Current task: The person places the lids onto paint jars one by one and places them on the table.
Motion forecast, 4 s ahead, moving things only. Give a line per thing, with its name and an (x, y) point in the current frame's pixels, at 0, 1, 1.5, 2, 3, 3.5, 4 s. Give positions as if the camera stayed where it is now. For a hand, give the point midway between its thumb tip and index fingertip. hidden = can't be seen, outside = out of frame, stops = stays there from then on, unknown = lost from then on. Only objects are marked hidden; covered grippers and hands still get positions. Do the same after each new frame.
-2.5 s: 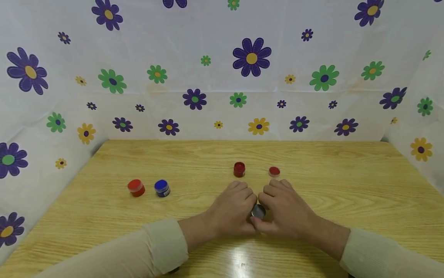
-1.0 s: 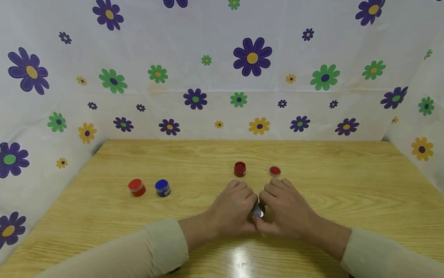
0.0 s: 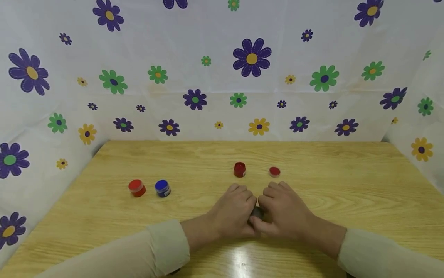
brown paint jar with lid: (257, 212) (204, 198) (175, 191) stops
dark red paint jar: (239, 169) (239, 169) (239, 169) (239, 169) (240, 169) (238, 178) (241, 205)
dark red jar lid: (275, 171) (275, 171) (275, 171) (275, 171) (275, 172) (273, 182) (265, 203)
left hand: (245, 214) (198, 193) (173, 186) (203, 182) (231, 172) (230, 181) (235, 206)
right hand: (251, 211) (267, 189) (281, 187) (275, 181) (265, 171) (262, 181) (254, 201)

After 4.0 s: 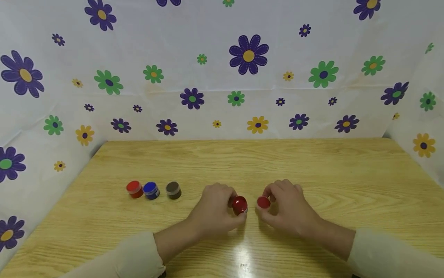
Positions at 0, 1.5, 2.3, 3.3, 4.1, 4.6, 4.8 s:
dark red paint jar: (239, 205) (242, 211) (243, 211) (251, 211) (246, 210) (249, 212) (250, 212)
dark red jar lid: (264, 202) (259, 207) (254, 210) stops
right hand: (253, 201) (249, 202) (245, 207) stops

